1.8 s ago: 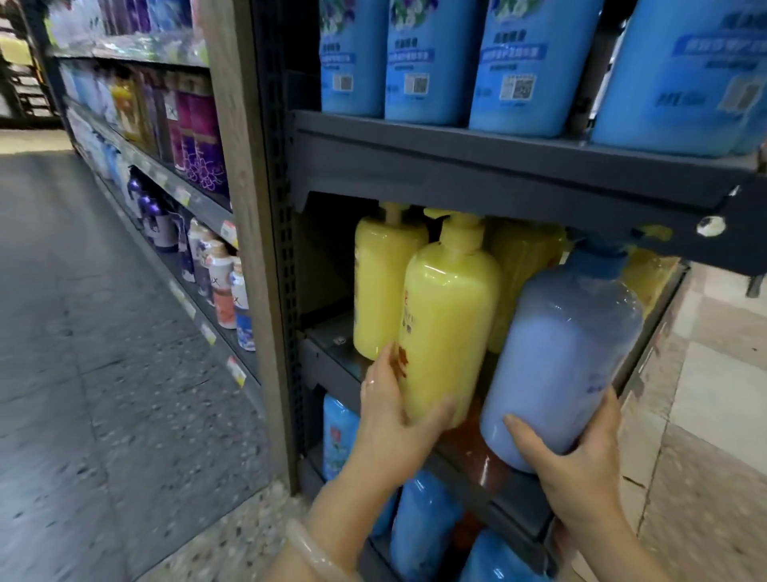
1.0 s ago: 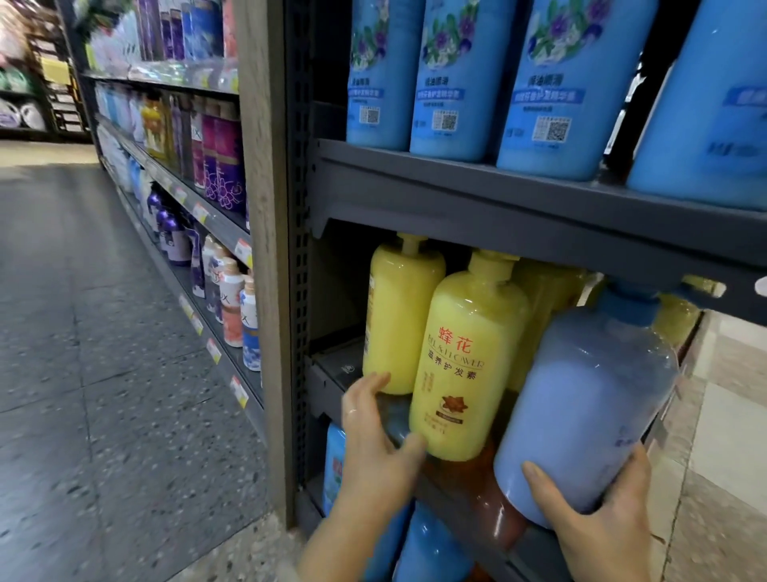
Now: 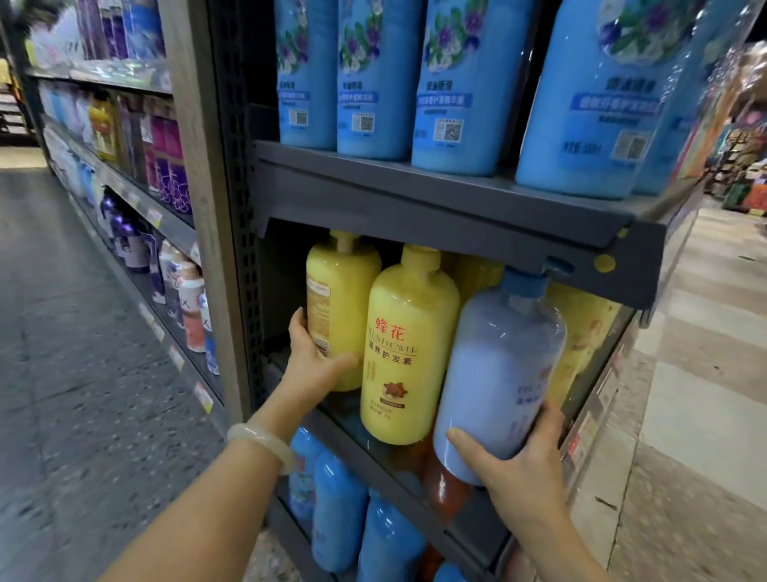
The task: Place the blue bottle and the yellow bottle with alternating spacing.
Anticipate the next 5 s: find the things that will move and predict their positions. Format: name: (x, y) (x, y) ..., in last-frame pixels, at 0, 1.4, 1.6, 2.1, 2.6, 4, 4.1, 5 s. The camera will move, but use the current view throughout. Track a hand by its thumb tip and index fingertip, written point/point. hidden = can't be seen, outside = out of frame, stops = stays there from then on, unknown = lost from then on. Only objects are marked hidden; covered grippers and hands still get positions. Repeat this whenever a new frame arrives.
pale blue pump bottle: (497, 378) (501, 369) (500, 368) (498, 371) (500, 368) (498, 384) (495, 381) (483, 385)
yellow pump bottle with brown flower: (340, 310) (338, 315) (341, 313) (337, 315) (338, 315) (329, 327) stops
yellow pump bottle with wheat label: hidden (575, 336) (575, 336) (575, 336) (575, 336) (575, 336) (576, 351) (548, 354)
left hand: (370, 355)/(309, 302) (347, 369)/(304, 315) (367, 365)/(306, 321) (361, 369)/(308, 318) (352, 376)/(312, 320) (554, 483)/(446, 394) (534, 468)/(439, 394) (529, 477)/(439, 403)
right hand: (449, 431)/(526, 377) (440, 426)/(525, 380) (442, 427)/(522, 382) (441, 422)/(522, 382) (441, 422)/(522, 381) (520, 375)/(573, 354) (503, 377)/(561, 338) (588, 357)/(593, 358)

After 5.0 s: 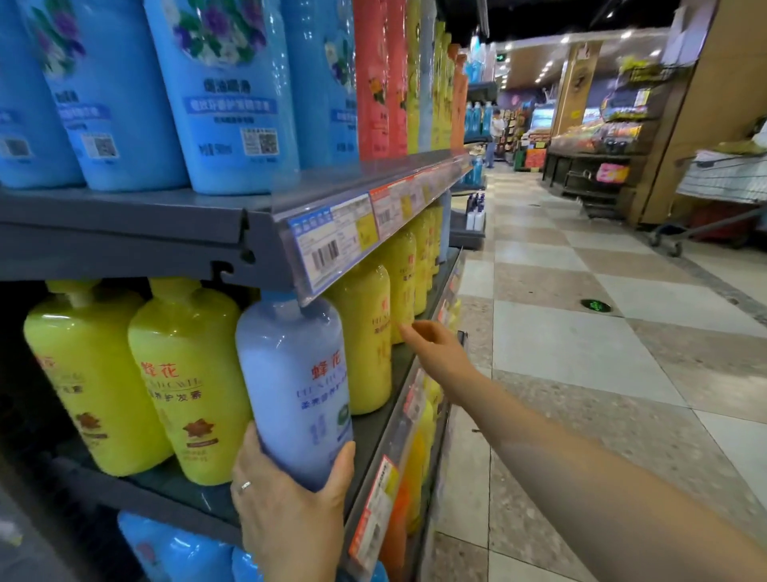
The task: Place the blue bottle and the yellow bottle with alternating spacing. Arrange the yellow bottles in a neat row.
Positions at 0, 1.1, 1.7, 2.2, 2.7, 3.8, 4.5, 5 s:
pale blue pump bottle: (296, 386) (319, 382) stops
yellow pump bottle with wheat label: (362, 336) (362, 336) (349, 328) (345, 329) (345, 329) (334, 334) stops
left hand: (362, 453)/(264, 420) (356, 431)/(262, 438) (390, 359)/(325, 376) (391, 355)/(323, 372) (391, 355)/(326, 371) (389, 368)/(327, 376) (387, 356)/(325, 366) (385, 360)/(323, 369)
right hand: (396, 323)/(409, 322) (378, 318)/(396, 281) (382, 333)/(392, 287) (402, 288)/(414, 262) (397, 295)/(409, 266) (428, 281)/(433, 271) (411, 276)/(425, 257) (416, 282)/(428, 258)

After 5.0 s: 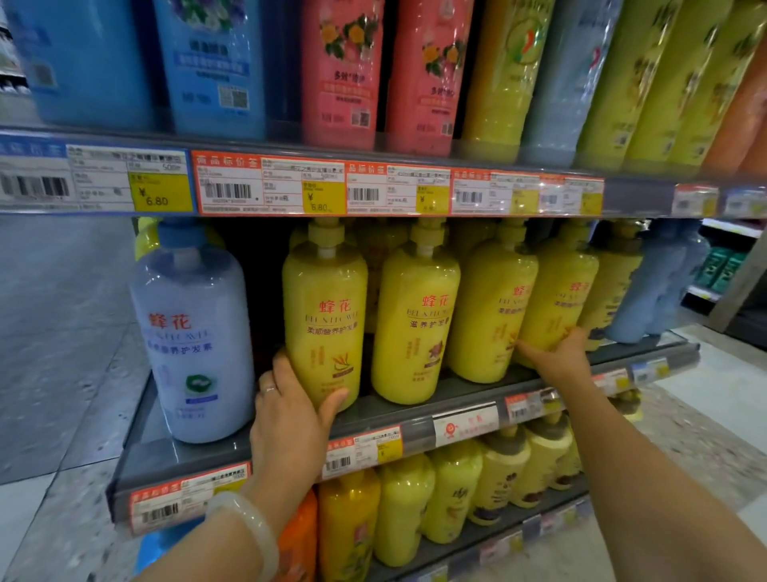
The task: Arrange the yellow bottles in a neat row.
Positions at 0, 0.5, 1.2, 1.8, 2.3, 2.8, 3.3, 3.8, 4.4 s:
yellow pump bottle with wheat label: (325, 324) (325, 315) (322, 324) (323, 341) stops
yellow pump bottle with wheat label: (557, 298) (555, 296) (551, 301) (551, 301) (551, 301) (551, 301) (551, 301) (541, 301) (538, 303)
yellow bottle with gold collar: (609, 292) (609, 292) (609, 292) (609, 292) (609, 292) (609, 292) (609, 292) (598, 289) (591, 292)
left hand: (345, 384)/(278, 348) (343, 383)/(278, 347) (343, 388)/(282, 350) (389, 423)/(365, 373) (508, 377)/(517, 339) (550, 397)/(542, 349) (576, 373)/(540, 319) (552, 350)/(502, 325) (550, 351)/(505, 329)
right hand: (511, 338)/(565, 320) (514, 350)/(563, 330) (431, 380)/(477, 350) (414, 390)/(448, 365) (506, 377)/(526, 356) (562, 387)/(582, 371) (585, 339)/(622, 332) (564, 334)/(594, 317) (563, 335)/(594, 316)

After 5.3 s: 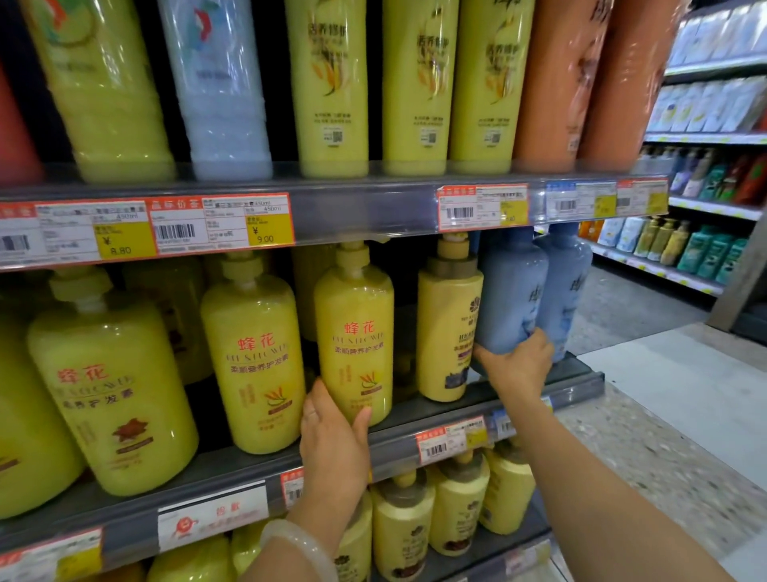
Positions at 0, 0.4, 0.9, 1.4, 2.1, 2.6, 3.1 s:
yellow pump bottle with brown flower: (114, 394) (114, 394) (114, 394) (114, 394) (114, 394) (144, 379) (146, 376)
left hand: (365, 404)/(315, 374) (367, 405)/(316, 375) (366, 400)/(316, 372) (353, 406)/(321, 373) (103, 482)/(44, 445) (132, 485)/(80, 418) (132, 514)/(111, 453)
right hand: (470, 342)/(529, 329) (473, 355)/(519, 333) (406, 378)/(457, 348) (404, 388)/(463, 338) (103, 476)/(187, 382) (98, 451)/(193, 384) (111, 458)/(203, 392)

